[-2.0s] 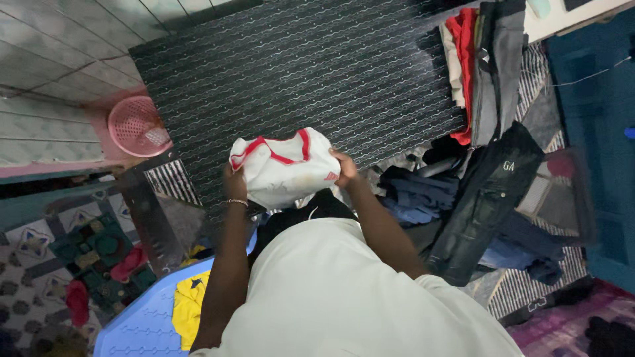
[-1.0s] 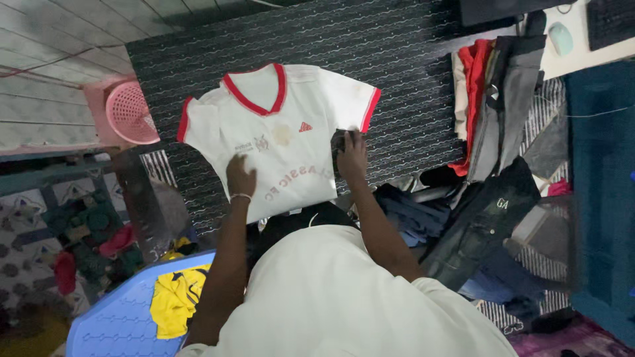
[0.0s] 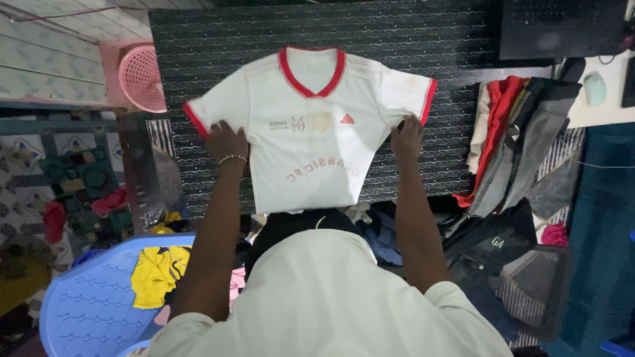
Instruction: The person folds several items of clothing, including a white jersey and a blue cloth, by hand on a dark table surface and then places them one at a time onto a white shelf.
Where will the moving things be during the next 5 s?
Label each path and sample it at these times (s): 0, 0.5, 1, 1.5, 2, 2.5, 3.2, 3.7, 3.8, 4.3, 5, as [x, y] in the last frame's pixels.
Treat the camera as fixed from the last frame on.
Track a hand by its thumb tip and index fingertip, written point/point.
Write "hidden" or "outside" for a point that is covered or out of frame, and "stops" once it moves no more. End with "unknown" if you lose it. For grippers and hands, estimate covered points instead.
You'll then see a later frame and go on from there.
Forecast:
white jersey with red trim: [311, 137] [311, 133] [307, 108] [313, 110] [310, 114] [302, 117] [301, 118] [314, 134] [314, 131] [314, 129] [316, 114]
left hand: [242, 129]/[221, 120] [260, 128]/[243, 97] [262, 89]/[246, 65] [314, 197]/[318, 194] [316, 168]/[316, 166] [307, 166]/[308, 161] [310, 169]/[311, 165] [264, 210]/[274, 197] [260, 210]/[269, 196] [262, 171]/[256, 153] [258, 106]/[238, 76]
right hand: [392, 128]/[405, 115] [376, 123]/[395, 101] [395, 98]/[400, 85] [345, 189]/[350, 191] [324, 207]/[327, 199] [317, 194]/[313, 189] [333, 203]/[334, 195] [371, 224]/[369, 219] [367, 221]/[365, 217] [375, 174]/[377, 166] [406, 98]/[418, 82]

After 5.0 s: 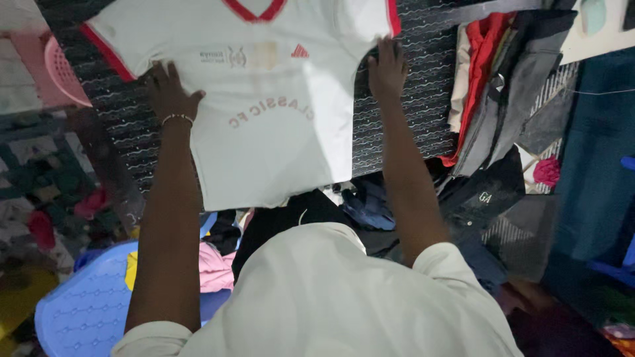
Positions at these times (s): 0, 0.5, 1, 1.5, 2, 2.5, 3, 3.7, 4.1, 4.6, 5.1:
white jersey with red trim: [270, 94] [271, 87] [266, 92] [264, 97] [271, 106] [263, 106] [265, 97] [272, 96] [270, 97] [273, 90] [275, 85]
left hand: [203, 93]/[170, 62] [208, 89]/[169, 57] [211, 134]/[193, 117] [221, 199]/[210, 199] [237, 209]/[239, 216] [154, 133]/[157, 136] [132, 80]/[125, 82] [232, 85]/[218, 63] [235, 86]/[215, 60] stops
right hand: [371, 60]/[382, 38] [346, 113]/[362, 89] [336, 172]/[344, 151] [346, 176]/[358, 175] [352, 185]/[357, 181] [291, 181]/[293, 172] [284, 173]/[289, 171] [287, 180]/[292, 173] [322, 119]/[316, 122] [370, 12]/[384, 4] [352, 9]/[355, 2]

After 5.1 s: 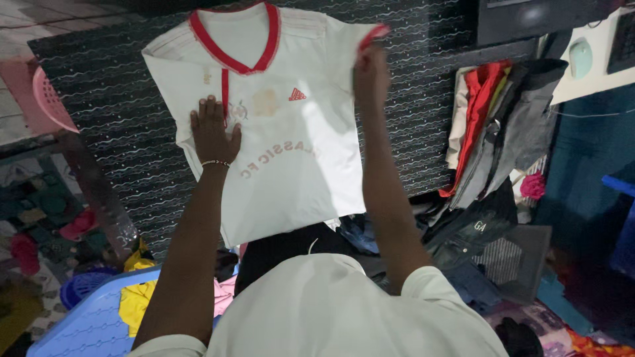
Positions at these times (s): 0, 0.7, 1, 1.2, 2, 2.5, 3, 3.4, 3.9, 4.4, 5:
white jersey with red trim: [280, 131] [274, 130] [276, 135] [278, 133] [275, 129] [260, 137] [258, 138] [269, 139] [278, 141] [271, 134] [267, 139]
left hand: [238, 127]/[218, 102] [239, 127]/[218, 102] [240, 127]/[218, 100] [238, 122]/[218, 99] [337, 54]/[325, 44] [244, 50]/[239, 51] [250, 66]/[242, 50] [297, 84]/[285, 49] [289, 75]/[273, 45] [184, 108]/[161, 100] [190, 93]/[180, 89]
right hand: [356, 61]/[359, 55] [320, 149]/[330, 127] [356, 191]/[368, 179] [361, 203]/[370, 199] [357, 224]/[359, 222] [309, 244]/[303, 239] [296, 245]/[296, 238] [305, 225]/[314, 202] [333, 215]/[339, 197] [280, 246]/[282, 245] [276, 244]/[276, 241]

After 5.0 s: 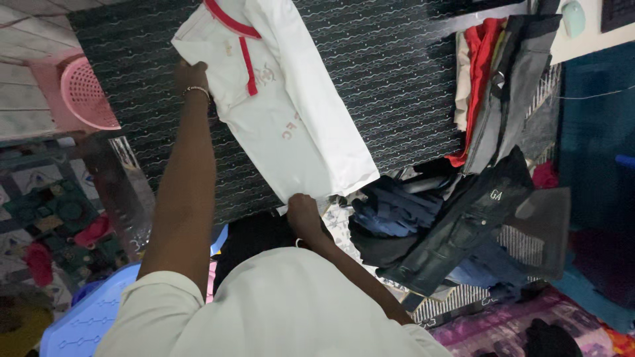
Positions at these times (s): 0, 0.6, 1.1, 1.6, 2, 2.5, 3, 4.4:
white jersey with red trim: [280, 104] [302, 91] [300, 94] [269, 96] [256, 123] [253, 129] [248, 128] [264, 131]
left hand: [207, 64]/[198, 61] [280, 17]/[272, 17] [284, 47]/[273, 19] [243, 64]/[218, 43] [211, 108]/[180, 102] [205, 118]/[174, 114] [206, 116]/[174, 113] [162, 108]/[152, 109]
right hand: [292, 210]/[292, 207] [346, 177]/[350, 170] [358, 192]/[362, 186] [351, 186]/[354, 184] [354, 167]/[360, 164] [356, 164]/[359, 161] [371, 166]/[372, 165] [352, 163]/[355, 151]

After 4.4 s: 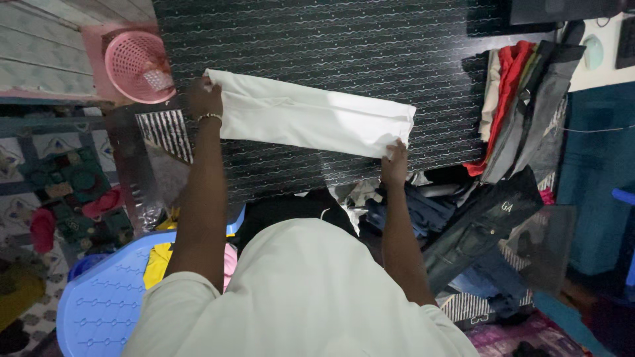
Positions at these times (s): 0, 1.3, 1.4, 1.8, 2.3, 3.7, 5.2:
white jersey with red trim: [310, 116] [303, 118] [300, 111] [345, 116] [343, 117] [366, 122] [375, 119]
left hand: [219, 82]/[209, 82] [215, 97]/[196, 92] [219, 90]/[199, 85] [347, 122]/[334, 100] [348, 159]/[342, 152] [347, 123]/[339, 103] [366, 144]/[376, 117]
right hand: [385, 156]/[389, 145] [382, 153]/[388, 142] [374, 149]/[382, 138] [364, 130]/[354, 123] [367, 134]/[375, 122] [351, 128]/[354, 111] [380, 122]/[384, 110]

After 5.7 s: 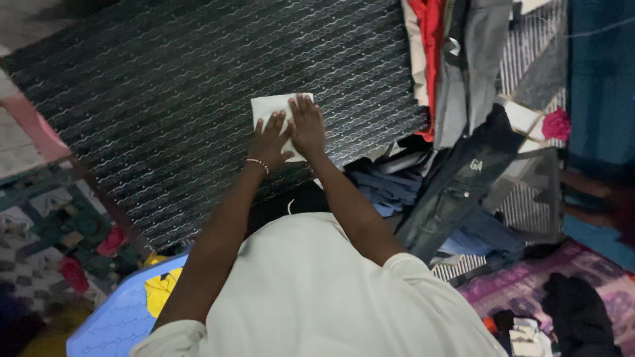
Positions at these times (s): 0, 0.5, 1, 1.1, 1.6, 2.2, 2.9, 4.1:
white jersey with red trim: [284, 125] [283, 128] [274, 160] [273, 161] [273, 163] [266, 155] [276, 177] [241, 184]
left hand: [291, 156]/[290, 123] [293, 165]/[290, 123] [279, 183]/[281, 158] [276, 182]/[279, 159] [262, 158]/[249, 148] [280, 184]/[277, 167] [245, 197]/[232, 183] [221, 192]/[214, 171]
right hand: [290, 121]/[293, 99] [289, 122]/[290, 101] [279, 154]/[282, 134] [276, 156]/[280, 135] [271, 169]/[284, 149] [286, 158]/[279, 150] [301, 163]/[283, 149] [259, 188]/[259, 170]

